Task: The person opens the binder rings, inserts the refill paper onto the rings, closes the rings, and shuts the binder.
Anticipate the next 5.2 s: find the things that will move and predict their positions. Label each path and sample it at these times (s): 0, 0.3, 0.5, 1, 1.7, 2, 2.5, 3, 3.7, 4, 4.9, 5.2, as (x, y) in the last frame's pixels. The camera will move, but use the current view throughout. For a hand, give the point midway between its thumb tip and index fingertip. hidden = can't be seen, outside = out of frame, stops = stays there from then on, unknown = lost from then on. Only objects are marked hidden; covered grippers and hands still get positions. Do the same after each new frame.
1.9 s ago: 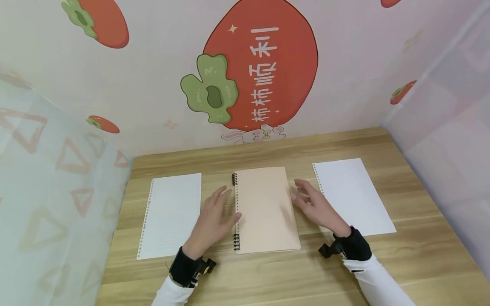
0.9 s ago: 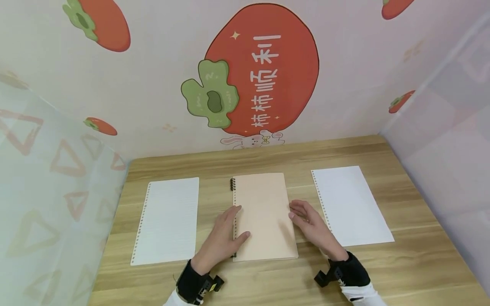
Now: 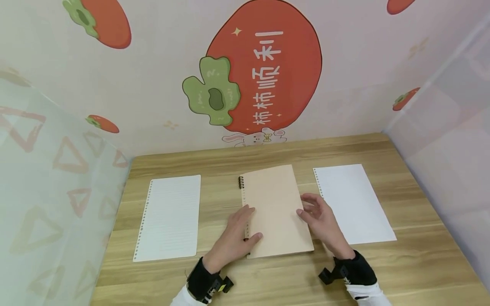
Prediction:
beige ring binder notebook: (274, 212) (281, 212) (285, 211) (286, 210) (278, 213) (275, 213) (267, 215) (260, 216) stops
left hand: (254, 223) (262, 226) (267, 228) (274, 225) (260, 206) (243, 204) (224, 206) (204, 210) (200, 212) (201, 216) (201, 220) (201, 220)
right hand: (297, 204) (300, 205) (304, 204) (301, 197) (276, 199) (267, 211) (266, 218) (291, 223) (296, 228) stops

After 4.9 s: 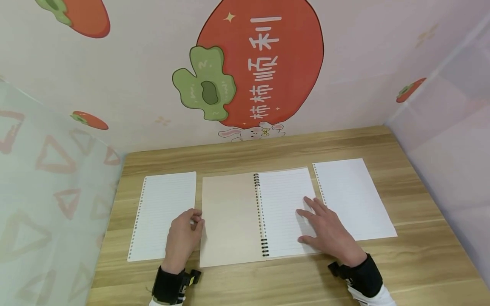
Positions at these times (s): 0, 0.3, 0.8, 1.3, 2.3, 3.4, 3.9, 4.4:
left hand: (198, 220) (197, 219) (198, 216) (218, 195) (248, 175) stops
right hand: (296, 227) (296, 228) (296, 223) (284, 195) (260, 176) (254, 175) stops

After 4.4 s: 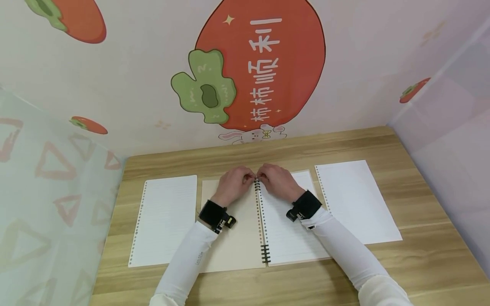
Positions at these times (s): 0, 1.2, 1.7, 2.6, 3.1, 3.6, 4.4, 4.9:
left hand: (251, 180) (254, 190) (254, 191) stops
right hand: (256, 178) (258, 185) (258, 191) unknown

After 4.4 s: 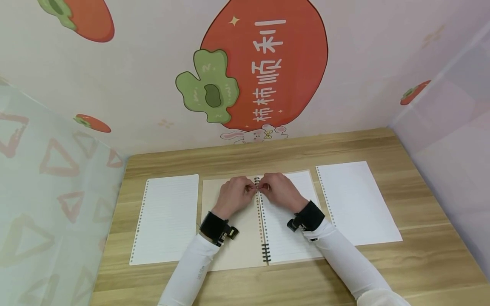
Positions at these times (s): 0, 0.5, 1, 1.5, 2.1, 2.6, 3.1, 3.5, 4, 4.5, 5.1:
left hand: (252, 191) (252, 191) (251, 191) (253, 192) (252, 191) (249, 192) (249, 192) (248, 194) (247, 212) (253, 232) (259, 245)
right hand: (255, 190) (256, 190) (258, 190) (258, 191) (259, 191) (261, 191) (261, 191) (263, 193) (270, 209) (272, 231) (266, 246)

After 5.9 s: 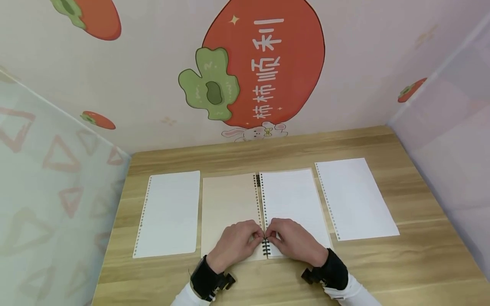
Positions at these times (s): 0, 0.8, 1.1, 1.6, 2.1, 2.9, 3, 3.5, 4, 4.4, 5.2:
left hand: (259, 241) (258, 232) (259, 231) (258, 231) (258, 231) (260, 237) (260, 238) (259, 248) stops
right hand: (263, 241) (262, 231) (262, 230) (263, 231) (263, 231) (262, 236) (262, 237) (265, 245) stops

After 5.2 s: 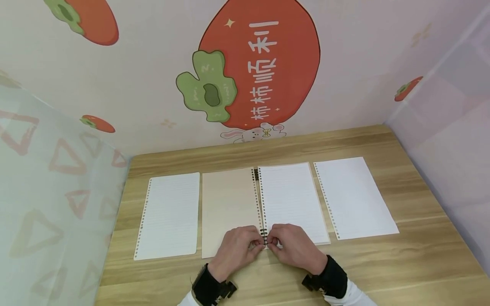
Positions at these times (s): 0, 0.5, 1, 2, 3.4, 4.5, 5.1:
left hand: (259, 248) (260, 248) (259, 248) (261, 239) (261, 236) (300, 209) (312, 210)
right hand: (266, 248) (267, 247) (262, 240) (264, 240) (266, 238) (306, 199) (329, 189)

